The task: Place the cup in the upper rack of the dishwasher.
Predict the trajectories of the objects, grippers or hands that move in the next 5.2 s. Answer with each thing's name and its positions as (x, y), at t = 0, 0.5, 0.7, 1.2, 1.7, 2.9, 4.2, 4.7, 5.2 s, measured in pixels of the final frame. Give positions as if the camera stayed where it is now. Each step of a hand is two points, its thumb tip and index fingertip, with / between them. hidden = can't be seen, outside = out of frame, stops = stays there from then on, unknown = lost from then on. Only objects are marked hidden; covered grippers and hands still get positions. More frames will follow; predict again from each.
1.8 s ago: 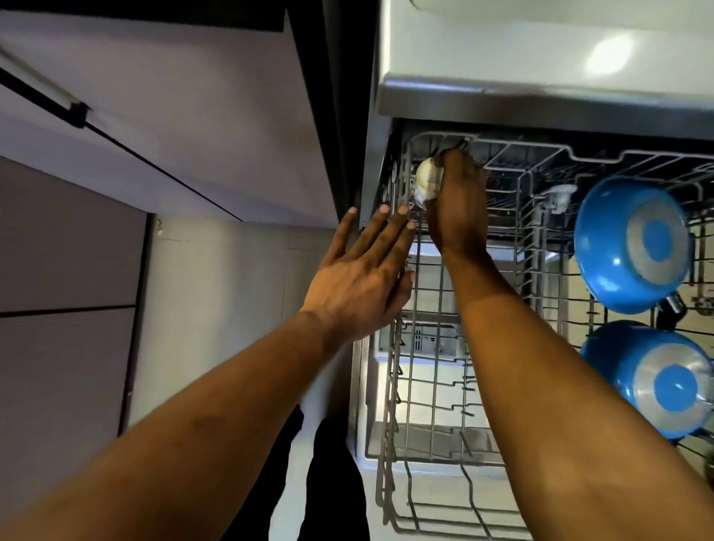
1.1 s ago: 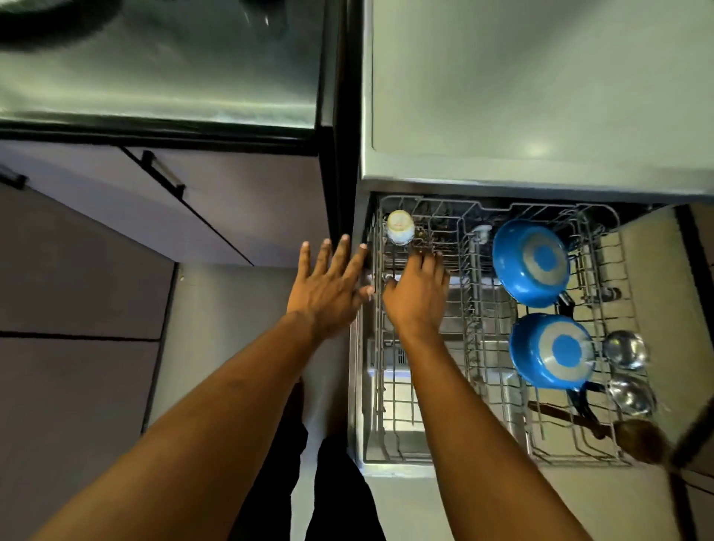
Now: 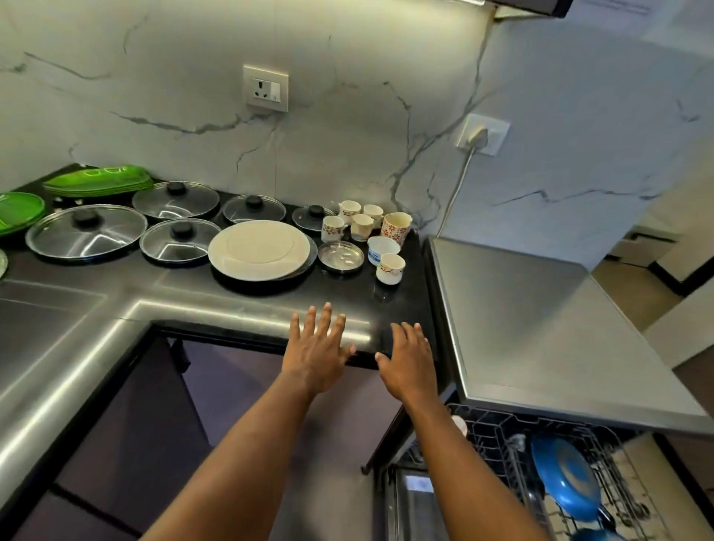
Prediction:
white teacup with patterned band: (390, 269) (390, 269) (390, 269) (390, 269) (391, 268) (444, 382) (457, 453) (461, 454) (464, 456)
left hand: (353, 342)/(341, 309) (359, 325)/(355, 294) (366, 318)/(359, 288) (371, 321)/(358, 298) (373, 321)/(359, 296) (414, 412)/(415, 379) (470, 497)/(461, 460) (475, 497)/(463, 461) (431, 459)/(425, 424)
right hand: (378, 350)/(396, 319) (389, 310)/(406, 289) (391, 299)/(407, 281) (377, 284)/(402, 270) (378, 275)/(398, 264) (426, 394)/(452, 374) (452, 467)/(465, 438) (459, 473)/(476, 442) (437, 472)/(433, 458)

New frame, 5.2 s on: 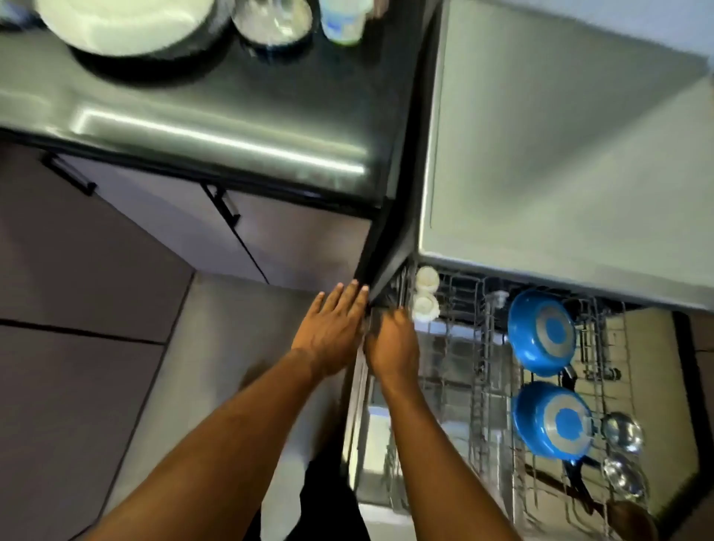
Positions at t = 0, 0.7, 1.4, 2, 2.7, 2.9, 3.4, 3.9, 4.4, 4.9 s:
white and blue plastic tub with green base rim: (344, 18) (344, 18) (344, 18) (346, 13) (353, 95) (350, 146) (386, 309) (468, 492) (424, 477) (406, 452)
left hand: (360, 318)/(363, 279) (267, 153)/(264, 111) (326, 106)/(314, 70) (326, 108)/(315, 71) (308, 151)/(300, 113) (298, 194)/(292, 151) (327, 336)/(328, 288) (413, 510)/(414, 456) (385, 506)/(389, 457) (381, 484)/(386, 443)
right hand: (371, 329)/(373, 314) (293, 152)/(294, 144) (352, 52)/(390, 24) (325, 25)/(367, 9) (330, 113)/(379, 94) (323, 164)/(376, 147) (358, 324)/(417, 303) (454, 494)/(484, 470) (410, 483)/(438, 457) (392, 458)/(414, 432)

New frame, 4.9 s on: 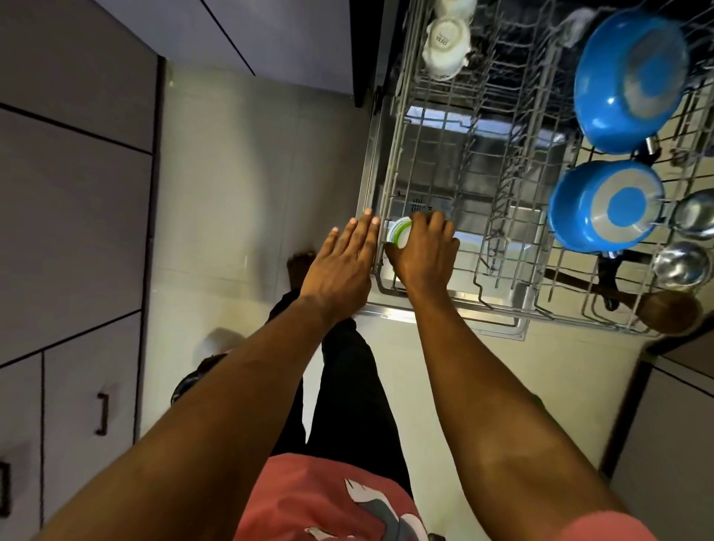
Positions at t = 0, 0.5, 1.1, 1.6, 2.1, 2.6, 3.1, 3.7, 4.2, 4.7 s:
white and blue plastic tub with green base rim: (400, 234) (396, 245) (404, 249) stops
left hand: (365, 262)/(371, 216) (366, 261)/(371, 212) (377, 267)/(365, 214) (317, 134)/(288, 44) outside outside outside outside outside outside
right hand: (386, 244)/(415, 217) (383, 260)/(410, 210) (398, 249)/(435, 217) (322, 133)/(367, 63) outside outside unknown

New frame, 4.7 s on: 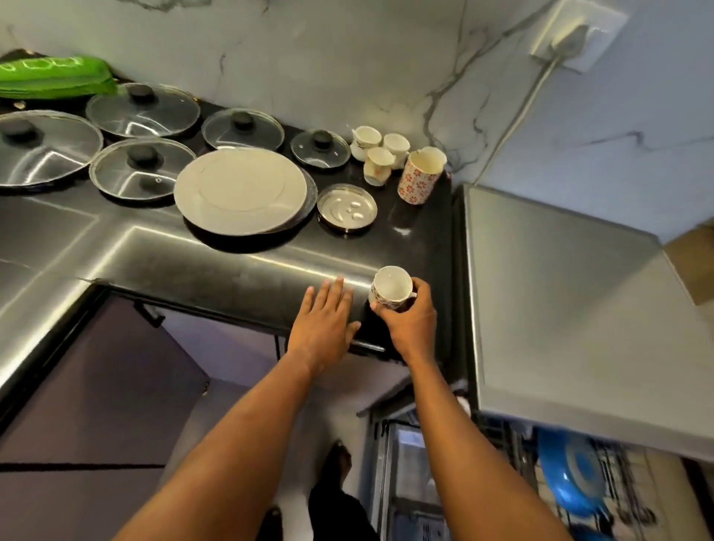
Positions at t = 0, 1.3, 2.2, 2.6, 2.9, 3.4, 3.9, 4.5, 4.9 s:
white teacup with dark floral print: (392, 288) (467, 477) (460, 469) stops
left hand: (358, 317)/(348, 281) (463, 509)/(458, 468) (465, 508)/(460, 466) (435, 509)/(425, 461) (390, 461)/(381, 413) (301, 319)/(294, 278) (319, 283)/(307, 243) (336, 256)/(314, 218) (336, 256)/(314, 216)
right hand: (370, 303)/(401, 279) (465, 494)/(473, 460) (458, 499)/(470, 454) (456, 500)/(464, 472) (393, 469)/(397, 447) (320, 326)/(328, 298) (355, 249)/(365, 231) (368, 179)/(391, 163) (359, 168)/(385, 154)

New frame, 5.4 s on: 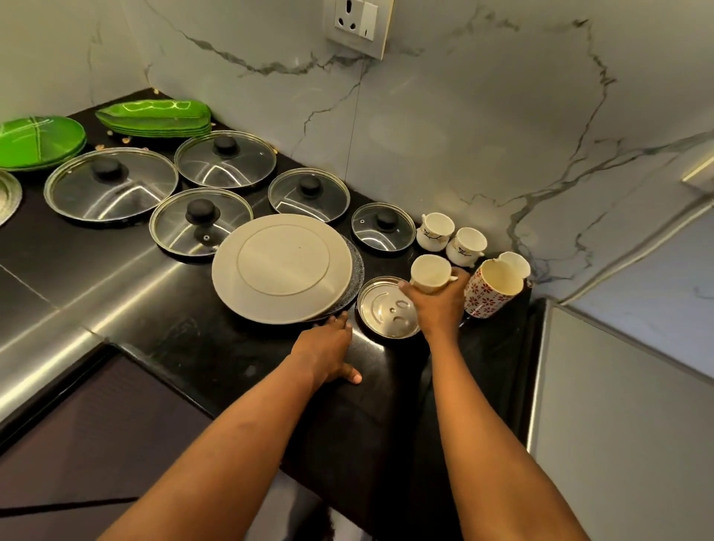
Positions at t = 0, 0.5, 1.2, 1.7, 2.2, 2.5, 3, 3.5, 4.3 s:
cream teacup with orange print: (431, 276) (407, 394) outside outside outside outside outside hidden hidden
left hand: (359, 379)/(349, 316) (337, 425)/(335, 369) outside outside outside outside outside outside (357, 487)/(362, 418)
right hand: (398, 285)/(444, 272) (376, 399)/(415, 382) outside outside outside outside outside outside (383, 493)/(405, 453)

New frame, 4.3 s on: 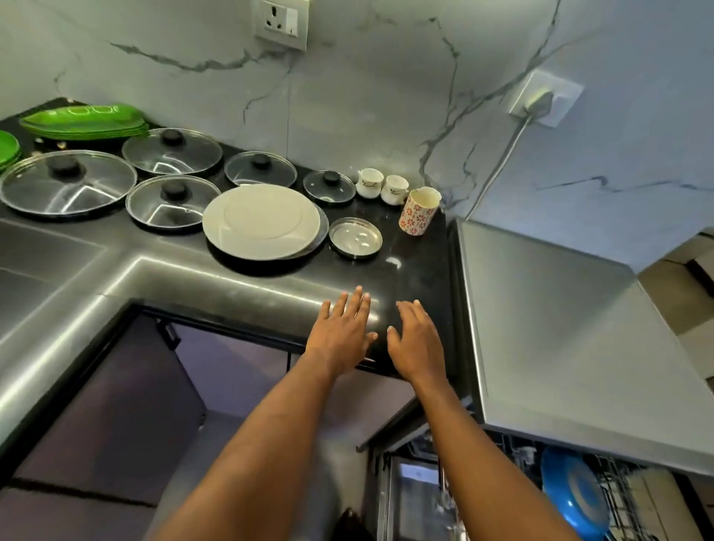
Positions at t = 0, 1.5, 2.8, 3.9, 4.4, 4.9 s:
white teacup with patterned band: (369, 183) (366, 180) (384, 264) outside outside outside
left hand: (374, 330)/(365, 290) (348, 295)/(329, 247) (367, 303)/(353, 268) outside/(482, 537) outside outside
right hand: (391, 327)/(398, 302) (358, 188)/(379, 183) (368, 276)/(394, 255) outside outside outside

